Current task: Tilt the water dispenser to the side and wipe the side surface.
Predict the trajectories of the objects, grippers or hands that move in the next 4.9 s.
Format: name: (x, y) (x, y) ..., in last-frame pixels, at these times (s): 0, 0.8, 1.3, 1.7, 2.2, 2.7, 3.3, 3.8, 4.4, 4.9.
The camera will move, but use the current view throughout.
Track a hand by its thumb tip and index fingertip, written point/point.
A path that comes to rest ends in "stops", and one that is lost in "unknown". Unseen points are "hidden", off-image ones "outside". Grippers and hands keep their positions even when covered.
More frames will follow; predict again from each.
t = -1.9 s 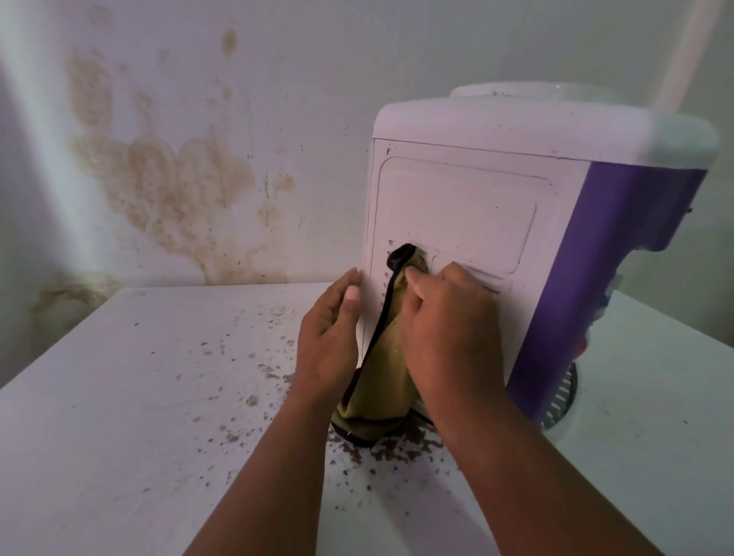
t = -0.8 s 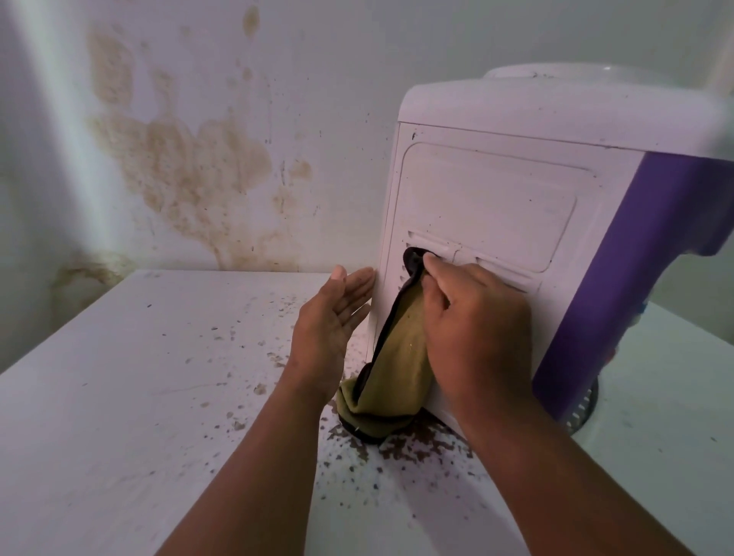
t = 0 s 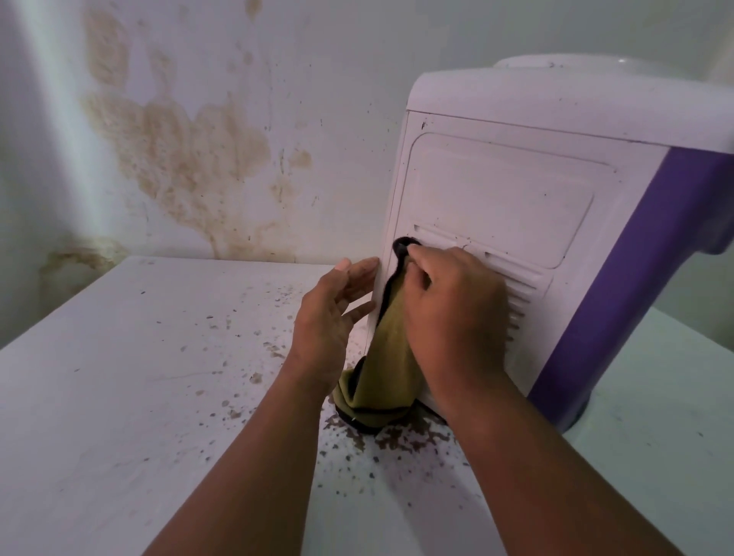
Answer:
olive green cloth with black trim: (384, 358) (386, 370) (381, 375) (379, 383) (378, 391) (383, 391) (371, 389) (371, 384) (375, 398) (407, 384)
left hand: (342, 267)/(375, 265) (343, 268)/(376, 262) (342, 268)/(374, 262) (341, 269)/(374, 262) (341, 269)/(375, 264) (339, 267)/(378, 263) (339, 267)/(377, 264) (339, 266)/(379, 265) (343, 266)/(379, 263) (378, 279)/(381, 256)
right hand: (419, 260)/(415, 249) (421, 294)/(420, 279) (410, 311)/(410, 298) (404, 319)/(403, 305) (403, 350)/(404, 326) (419, 355)/(420, 332) (405, 338)/(406, 318) (397, 322)/(399, 305) (405, 346)/(405, 341) (462, 328)/(463, 305)

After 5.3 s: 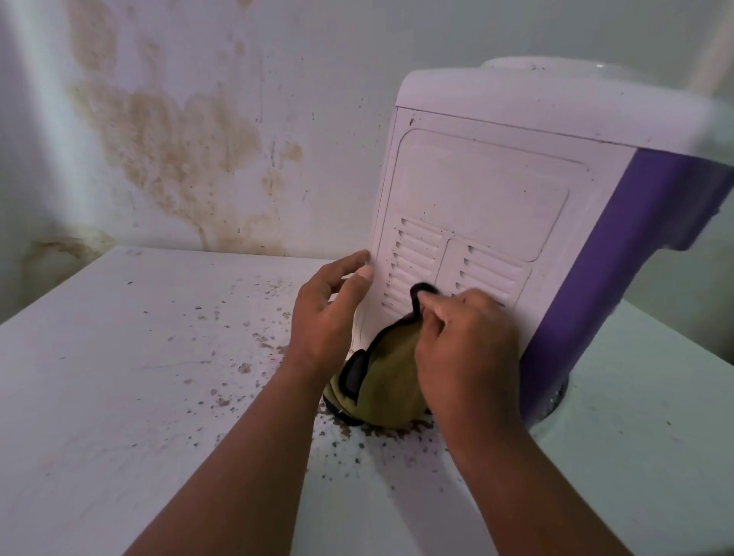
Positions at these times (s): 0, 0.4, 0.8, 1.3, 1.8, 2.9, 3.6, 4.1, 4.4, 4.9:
white and purple water dispenser: (522, 232) (522, 232) (522, 232) (522, 232) (522, 232) (517, 256) (521, 255) (526, 257) (522, 256) (517, 256)
olive green cloth with black trim: (384, 373) (393, 333) (382, 398) (435, 364) (442, 262) (371, 389) (380, 392) stops
left hand: (363, 268)/(368, 248) (363, 268)/(366, 250) (405, 281)/(393, 292) (475, 302)/(470, 270) (468, 250)/(467, 227) (474, 254)/(470, 244) (478, 249)/(470, 228) (496, 263)/(491, 242) (491, 260)/(490, 236) (505, 277)/(509, 255)
right hand: (429, 302)/(428, 279) (460, 221)/(458, 197) (413, 354)/(409, 332) (473, 294)/(488, 272) (602, 195)/(612, 143) (586, 153)/(646, 79) (592, 154)/(655, 82) (605, 157)/(671, 80) (596, 157)/(660, 81) (594, 151)/(652, 83)

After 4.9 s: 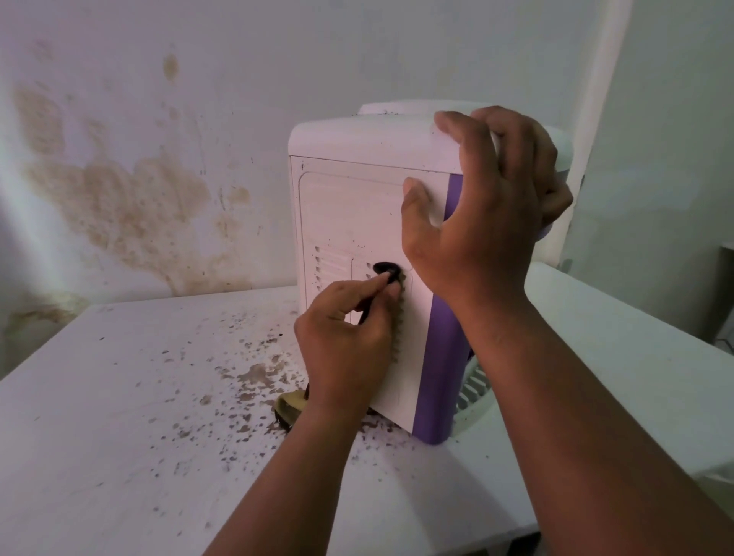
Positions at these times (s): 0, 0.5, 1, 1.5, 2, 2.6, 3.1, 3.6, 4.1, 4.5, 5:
left hand: (391, 286)/(387, 268) (397, 299)/(395, 283) (380, 285)/(374, 269) (381, 295)/(377, 280) (381, 321)/(377, 306) (362, 278)/(358, 267) (354, 267)/(349, 253) (390, 299)/(385, 285) (377, 317)/(372, 303) (387, 327)/(382, 313) (378, 329)/(373, 314)
right hand: (420, 180)/(450, 122) (416, 180)/(445, 122) (433, 166)/(446, 118) stops

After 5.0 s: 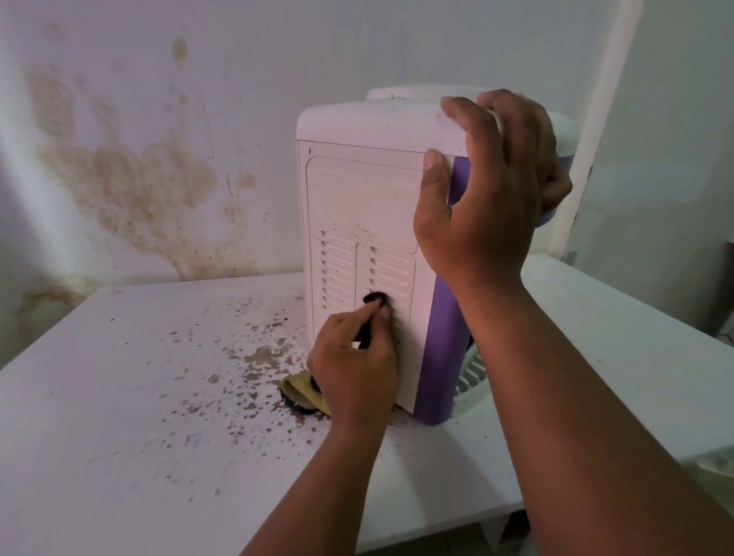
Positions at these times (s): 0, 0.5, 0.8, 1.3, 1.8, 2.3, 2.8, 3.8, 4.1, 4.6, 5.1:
olive green cloth with black trim: (304, 391) (299, 392) (299, 393) (384, 387) (390, 398) (381, 407) (350, 344) (298, 390) (301, 391) (303, 391) (309, 380)
left hand: (383, 311)/(378, 296) (375, 321)/(367, 308) (377, 334)/(370, 321) (372, 334)/(364, 321) (387, 353)/(384, 341) (372, 362)/(375, 348) (355, 241)/(352, 228) (395, 393)/(403, 383) (401, 352)/(406, 348) (405, 348)/(412, 344) (403, 248)/(409, 239)
right hand: (440, 153)/(457, 105) (441, 153)/(459, 105) (442, 152)/(462, 107) (443, 154)/(462, 107) (445, 153)/(465, 105) (443, 153)/(463, 105) (444, 154)/(462, 107) (446, 153)/(463, 108) (448, 154)/(464, 105) (447, 151)/(462, 108) (458, 143)/(454, 108)

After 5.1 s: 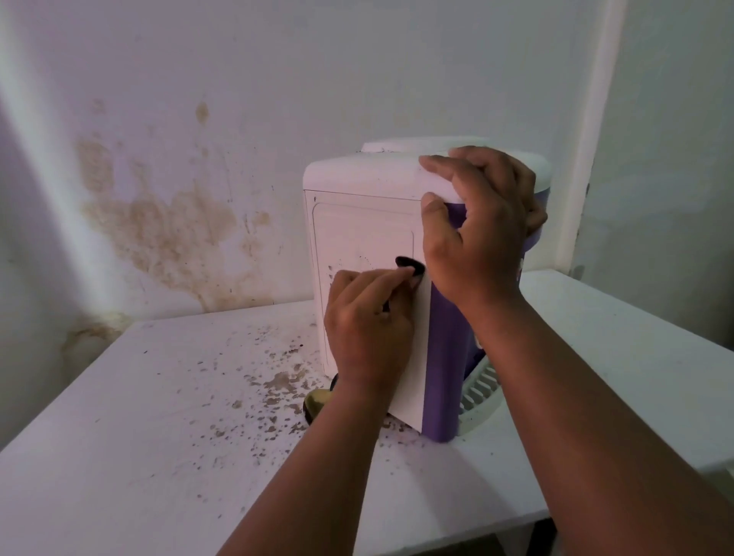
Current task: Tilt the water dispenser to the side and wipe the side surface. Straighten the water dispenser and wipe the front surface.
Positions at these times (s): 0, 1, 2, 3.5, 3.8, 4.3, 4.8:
white and purple water dispenser: (416, 281) (422, 279) (425, 276) (429, 270) stops
olive green cloth with black trim: (320, 402) (433, 439) (379, 441) (348, 423) (337, 402) (345, 385) (366, 392)
left hand: (399, 280)/(403, 272) (423, 368)/(426, 359) (475, 352)/(396, 297) (347, 305)/(318, 322) (285, 297)/(296, 294) (326, 253)/(317, 233) (341, 234)/(334, 219)
right hand: (437, 191)/(432, 162) (451, 205)/(435, 162) (492, 415)/(472, 384) (387, 405)/(388, 371) (410, 288)/(407, 261) (377, 186)/(390, 152) (377, 184)/(393, 154)

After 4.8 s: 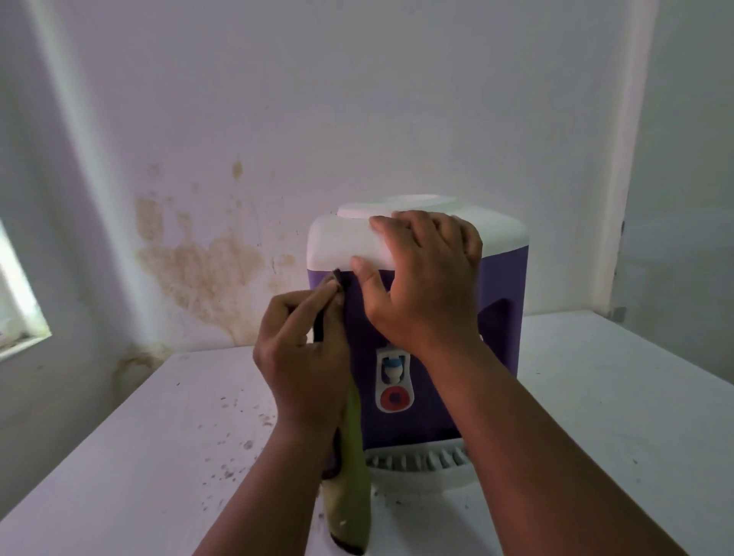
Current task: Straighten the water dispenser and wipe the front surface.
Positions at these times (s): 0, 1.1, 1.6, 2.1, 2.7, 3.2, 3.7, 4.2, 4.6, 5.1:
olive green cloth with black trim: (347, 459) (338, 471) (330, 442) (343, 472) (357, 504) (344, 469) (338, 470) (338, 498) (348, 515) (351, 482)
left hand: (333, 299)/(325, 285) (325, 331)/(318, 320) (315, 282)/(310, 271) (344, 333)/(340, 325) (352, 390)/(346, 381) (328, 342)/(322, 334) (330, 341)/(325, 332) (328, 388)/(324, 382) (349, 457)/(347, 452) (349, 337)/(348, 344)
right hand: (364, 254)/(383, 223) (379, 263)/(387, 226) stops

